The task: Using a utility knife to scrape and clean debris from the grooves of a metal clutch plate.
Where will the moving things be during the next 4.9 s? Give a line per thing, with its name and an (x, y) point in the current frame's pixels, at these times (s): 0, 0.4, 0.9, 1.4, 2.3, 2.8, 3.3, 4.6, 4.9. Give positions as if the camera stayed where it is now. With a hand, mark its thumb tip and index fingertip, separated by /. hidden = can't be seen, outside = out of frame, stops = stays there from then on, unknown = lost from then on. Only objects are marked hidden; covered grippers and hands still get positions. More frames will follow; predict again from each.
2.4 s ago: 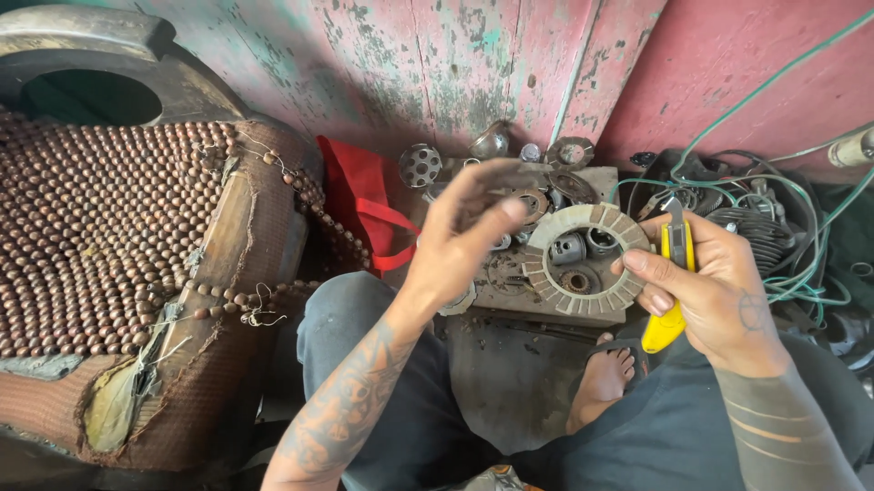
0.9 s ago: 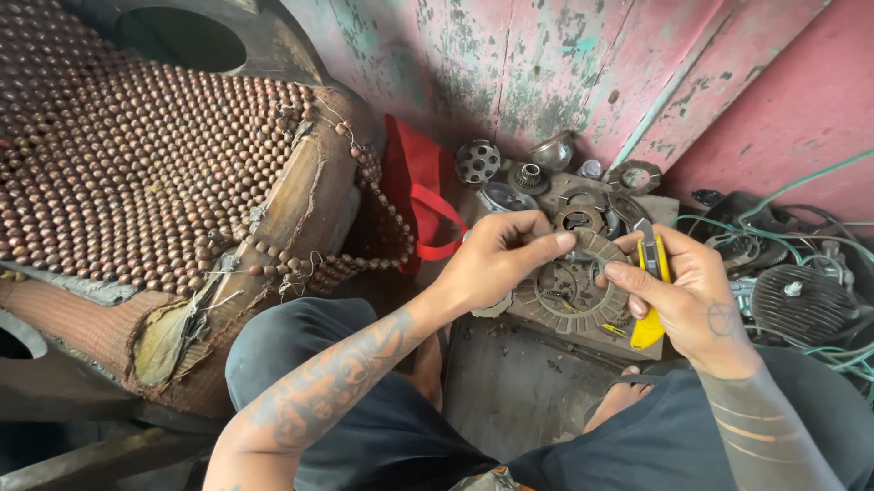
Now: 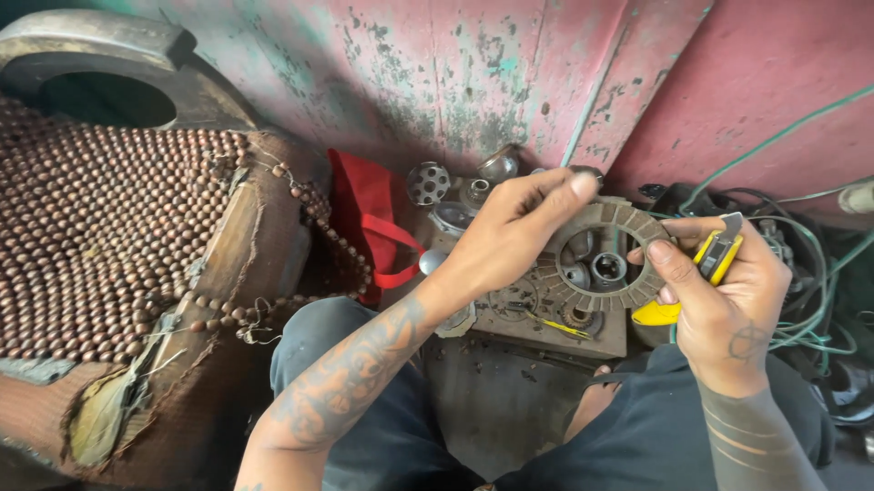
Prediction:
grooved clutch plate ring: (604, 256) (677, 265) (611, 244) (580, 250) (579, 250) stops
yellow utility knife: (699, 273) (787, 283) (730, 280) (610, 264) (608, 272) (602, 269) (602, 269) (598, 260) (612, 260)
left hand: (591, 178)/(567, 224) (649, 215)/(637, 239) (588, 229)/(581, 229) (578, 252)/(557, 244) (576, 249)/(550, 260) (572, 248)/(547, 260) (575, 252)/(546, 259) (575, 248)/(558, 254) (589, 251)/(562, 264)
right hand: (655, 240)/(665, 233) (723, 249)/(746, 244) (716, 286)/(766, 262) (606, 271)/(612, 250) (601, 284)/(609, 254) (595, 277)/(604, 252) (600, 279)/(603, 253) (596, 268)/(601, 246) (608, 268)/(615, 244)

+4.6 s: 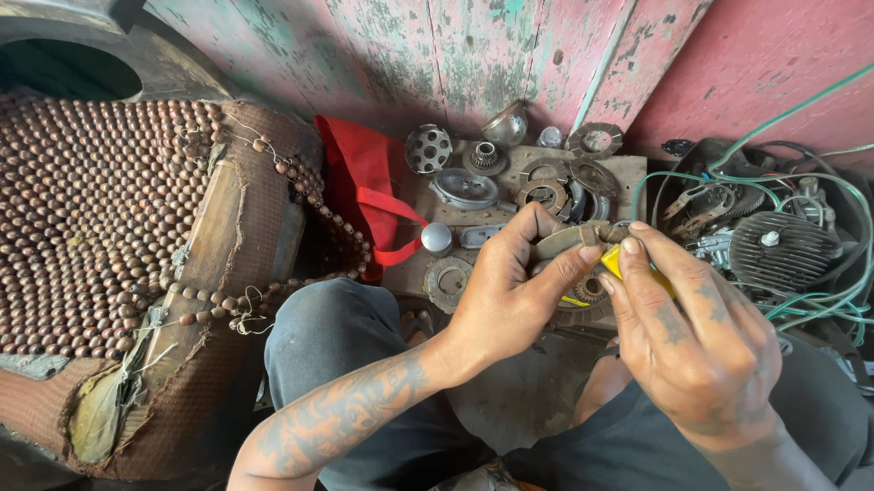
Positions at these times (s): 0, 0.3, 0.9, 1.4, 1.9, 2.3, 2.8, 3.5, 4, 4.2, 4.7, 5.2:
grooved clutch plate ring: (587, 252) (590, 257) (595, 266) (598, 269) (595, 273) (594, 272) (594, 272) (593, 269) (594, 268) (590, 271) (595, 265) (596, 264)
yellow utility knife: (620, 265) (637, 267) (630, 287) (631, 296) (627, 295) (624, 290) (623, 295) (625, 288) (623, 285) (618, 289) (627, 284) (627, 283)
left hand: (592, 250)/(570, 256) (609, 257)/(576, 270) (597, 271)/(571, 276) (600, 281)/(577, 274) (601, 284)/(568, 281) (603, 278)/(557, 287) (601, 282)/(569, 280) (605, 273)/(564, 281) (603, 273)/(570, 277) (599, 276)/(570, 276) (607, 271)/(556, 277) (609, 270)/(558, 276)
right hand: (618, 276)/(624, 247) (632, 277)/(642, 245) (636, 306)/(639, 275) (628, 305)/(639, 282) (623, 305)/(635, 283) (630, 306)/(635, 278) (624, 303)/(631, 281) (632, 303)/(636, 273) (629, 300)/(630, 269) (622, 300)/(627, 277) (634, 298)/(637, 271) (633, 294)/(641, 272)

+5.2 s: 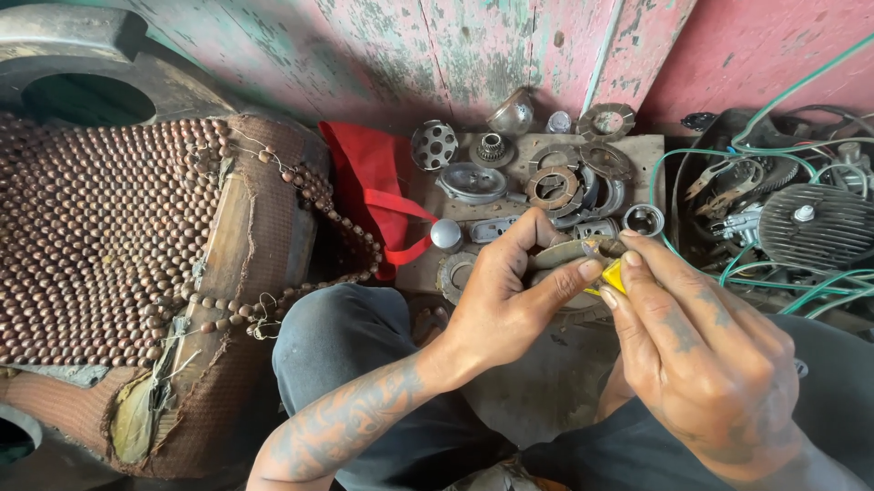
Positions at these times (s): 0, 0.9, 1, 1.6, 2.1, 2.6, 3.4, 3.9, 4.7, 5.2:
yellow utility knife: (615, 276) (612, 286) (611, 285) (604, 279) (611, 283) (601, 280) (601, 283) (604, 288) (605, 286) (606, 293)
left hand: (594, 264)/(543, 272) (587, 276)/(555, 268) (585, 277)/(559, 266) (584, 268)/(562, 265) (588, 271)/(563, 265) (579, 269)/(550, 266) (581, 271)/(553, 273) (586, 277)/(558, 276) (586, 273)/(555, 277) (585, 282)/(565, 279)
right hand: (621, 287)/(628, 264) (607, 294)/(624, 263) (605, 297)/(623, 265) (601, 288)/(613, 268) (610, 293)/(620, 268) (598, 288)/(608, 264) (599, 289)/(610, 269) (604, 299)/(612, 274) (603, 295)/(616, 274) (601, 303)/(615, 282)

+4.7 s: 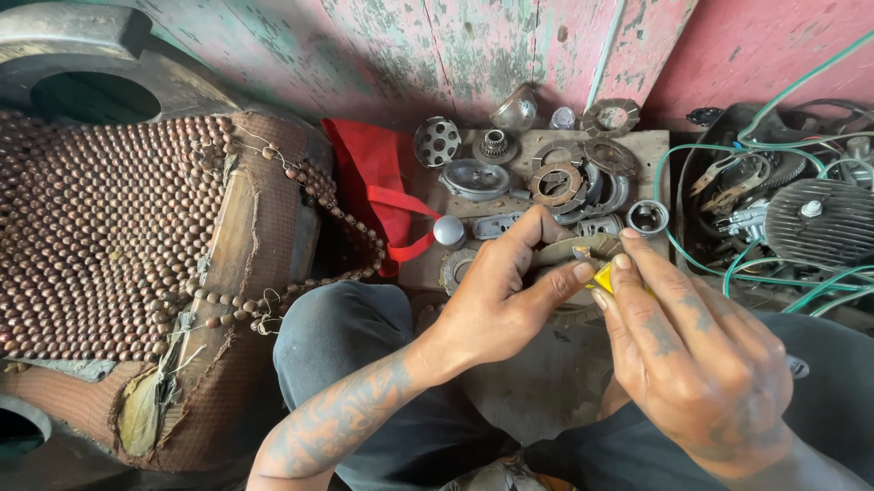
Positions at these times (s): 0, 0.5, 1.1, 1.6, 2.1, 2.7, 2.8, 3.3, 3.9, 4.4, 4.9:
grooved clutch plate ring: (582, 259) (583, 266) (581, 261) (589, 258) (593, 244) (577, 244) (583, 259) (590, 271) (609, 265) (611, 262) (605, 273)
yellow utility knife: (606, 278) (608, 286) (607, 277) (620, 276) (662, 322) (714, 302) (723, 288) (708, 284) (733, 298) (733, 296) (727, 301)
left hand: (587, 266)/(556, 270) (586, 275)/(566, 272) (584, 266)/(558, 272) (595, 268)/(571, 279) (576, 259)/(564, 261) (542, 227)/(524, 241) (538, 224)/(530, 237) (552, 234)/(529, 252) (499, 198)/(486, 238) (509, 222)/(521, 222) (542, 296)/(541, 214)
right hand: (604, 288)/(617, 267) (603, 296)/(616, 274) (608, 290)/(618, 269) (619, 293)/(628, 260) (675, 279)/(641, 272) (735, 276)/(700, 254) (747, 271)/(715, 239) (644, 282)/(672, 248) (675, 277)/(698, 249) (680, 278)/(699, 250) (670, 289)/(692, 258)

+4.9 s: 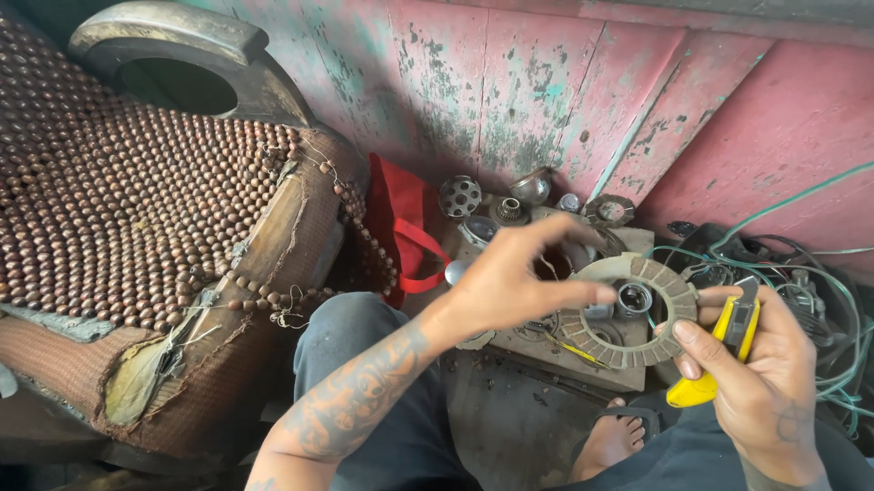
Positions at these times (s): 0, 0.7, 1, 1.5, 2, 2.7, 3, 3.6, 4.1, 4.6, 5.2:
grooved clutch plate ring: (630, 311) (622, 317) (617, 320) (614, 325) (624, 326) (646, 305) (645, 307) (632, 320) stops
yellow utility knife: (727, 344) (724, 346) (717, 348) (715, 348) (722, 347) (735, 343) (738, 346) (727, 352) (731, 351) (671, 332) (662, 337)
left hand: (608, 299)/(603, 245) (594, 264)/(592, 268) (598, 279)/(597, 276) (594, 265)/(578, 289) (599, 292)/(606, 278) (600, 283)/(618, 247) (607, 289)/(612, 262) (614, 281)/(625, 291) (612, 279)/(632, 283) (633, 309)/(634, 294) (631, 312)/(629, 296)
right hand: (683, 329)/(701, 308) (682, 334)/(695, 312) (676, 333)/(687, 312) (677, 336)/(687, 309) (685, 334)/(694, 312) (701, 324)/(719, 308) (704, 330)/(726, 312) (689, 333)/(707, 316) (723, 356)/(755, 335) (664, 332)/(685, 321) (654, 338)/(675, 324)

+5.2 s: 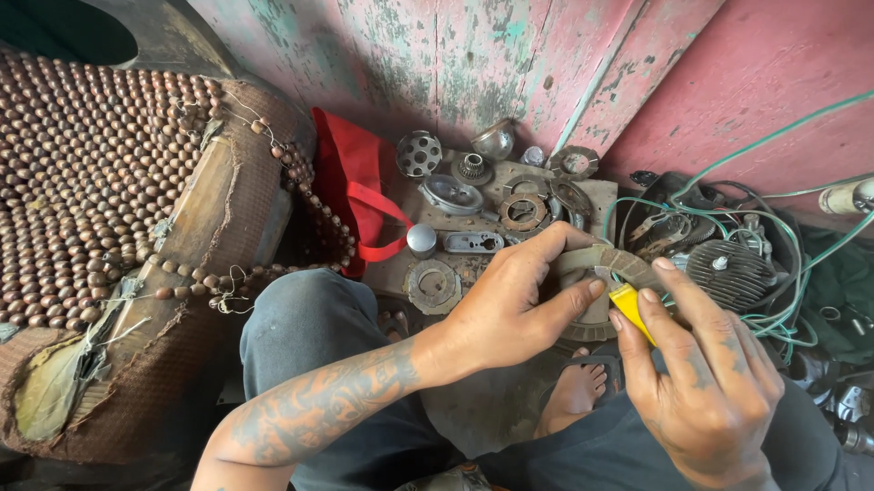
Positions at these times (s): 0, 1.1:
left hand: (598, 285)/(597, 266) (597, 283)/(582, 278)

